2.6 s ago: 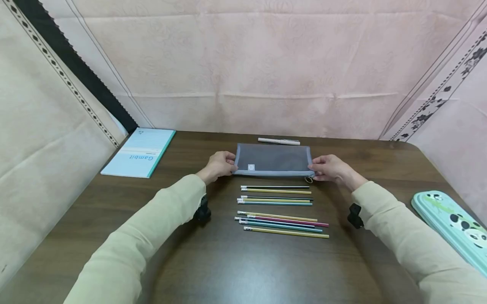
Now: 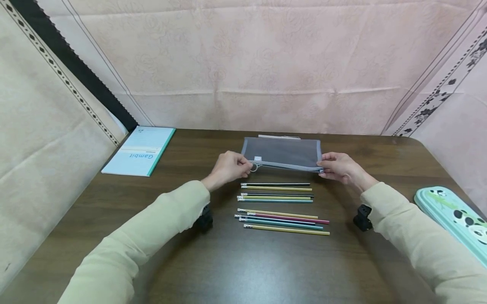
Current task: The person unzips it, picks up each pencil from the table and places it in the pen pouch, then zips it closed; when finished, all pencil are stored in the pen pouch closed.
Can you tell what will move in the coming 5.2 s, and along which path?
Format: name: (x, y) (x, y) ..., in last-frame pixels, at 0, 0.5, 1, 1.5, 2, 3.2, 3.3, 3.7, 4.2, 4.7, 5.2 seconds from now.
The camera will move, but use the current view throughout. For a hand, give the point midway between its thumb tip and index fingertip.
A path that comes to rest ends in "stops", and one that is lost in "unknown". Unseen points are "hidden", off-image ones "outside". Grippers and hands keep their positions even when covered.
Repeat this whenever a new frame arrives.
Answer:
gray mesh zipper pouch: (282, 154) (287, 154) (282, 155) (280, 155) (278, 161) (272, 164) (270, 165) (253, 172) (234, 169) stops
left hand: (249, 168) (233, 168) (236, 166) (241, 152) (241, 154) (260, 169) (258, 168) (250, 161) (235, 162) stops
right hand: (315, 162) (322, 161) (318, 160) (317, 162) (297, 169) (264, 175) (264, 177) (261, 187) (278, 175) (279, 186) (285, 182)

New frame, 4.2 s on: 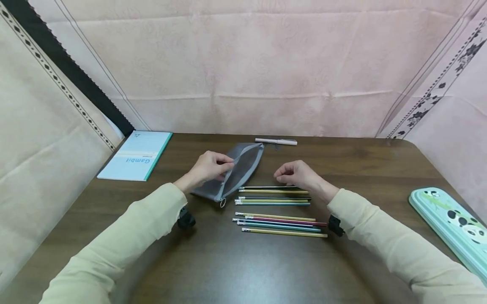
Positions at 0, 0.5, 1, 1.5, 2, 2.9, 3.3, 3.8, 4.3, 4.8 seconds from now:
black pencil: (273, 187) (274, 188) (280, 183) (272, 173) (255, 173) hidden hidden hidden hidden hidden
yellow pencil: (274, 191) (274, 191) (274, 191) (274, 191) (274, 191) (274, 191) (274, 191) (279, 196) (279, 197) (292, 175)
left hand: (232, 165) (230, 165) (230, 165) (237, 165) (247, 167) (243, 166) (239, 166) (237, 166) stops
right hand: (275, 177) (277, 189) (283, 185) (270, 169) (251, 171) (274, 182) (279, 194) (280, 196) (282, 196) (289, 178)

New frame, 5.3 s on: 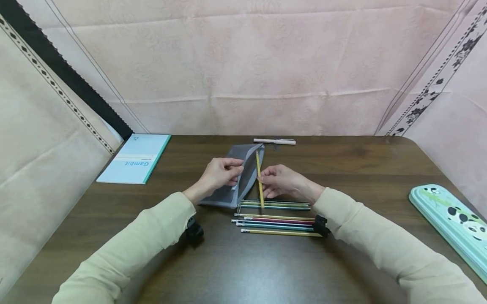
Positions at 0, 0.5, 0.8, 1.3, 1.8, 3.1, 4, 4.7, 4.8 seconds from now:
yellow pencil: (260, 179) (249, 176) hidden hidden hidden hidden hidden hidden hidden
black pencil: (275, 202) (275, 202) (275, 202) (275, 202) (275, 202) (279, 197) (263, 180) (246, 176) (243, 177)
right hand: (257, 180) (246, 175) (246, 176) (274, 189) (277, 198) (279, 198) (261, 180) (242, 175) (242, 174)

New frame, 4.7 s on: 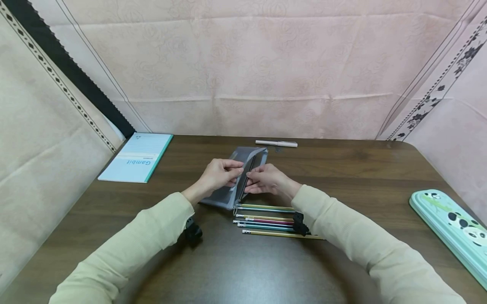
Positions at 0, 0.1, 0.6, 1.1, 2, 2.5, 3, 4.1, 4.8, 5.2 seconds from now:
yellow pencil: (272, 207) (272, 207) (272, 207) (272, 207) (274, 207) (284, 198) (280, 172) (244, 178) hidden hidden
right hand: (244, 176) (244, 175) (260, 189) (272, 205) (275, 207) (284, 200) (277, 173) (243, 175) (273, 204) (275, 210)

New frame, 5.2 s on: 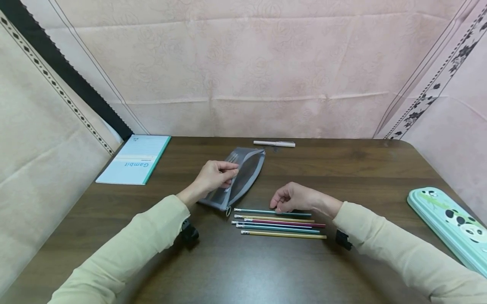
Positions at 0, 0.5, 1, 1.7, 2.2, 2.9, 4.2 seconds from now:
teal pencil: (272, 212) (273, 212) (273, 212) (277, 182) (254, 184) (237, 182) hidden
right hand: (273, 210) (273, 212) (274, 212) (275, 183) (251, 182) (236, 180) (274, 216)

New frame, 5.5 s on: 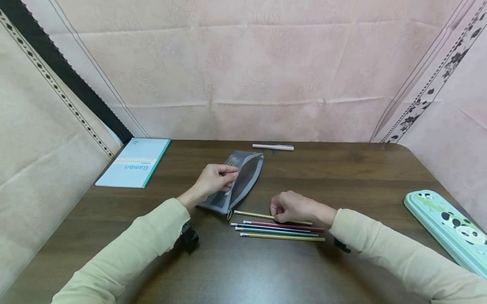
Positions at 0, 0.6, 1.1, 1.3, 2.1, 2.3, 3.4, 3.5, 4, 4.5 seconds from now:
orange-yellow pencil: (273, 217) (284, 187) (258, 190) (250, 188) hidden hidden hidden hidden hidden hidden
dark red pencil: (283, 225) (283, 225) (283, 225) (283, 225) (283, 225) (283, 225) (283, 225) (282, 223) (281, 224) (281, 206)
right hand: (275, 218) (283, 189) (255, 187) (249, 184) (254, 189) (265, 202) (272, 223) (272, 222) (274, 223) (274, 205)

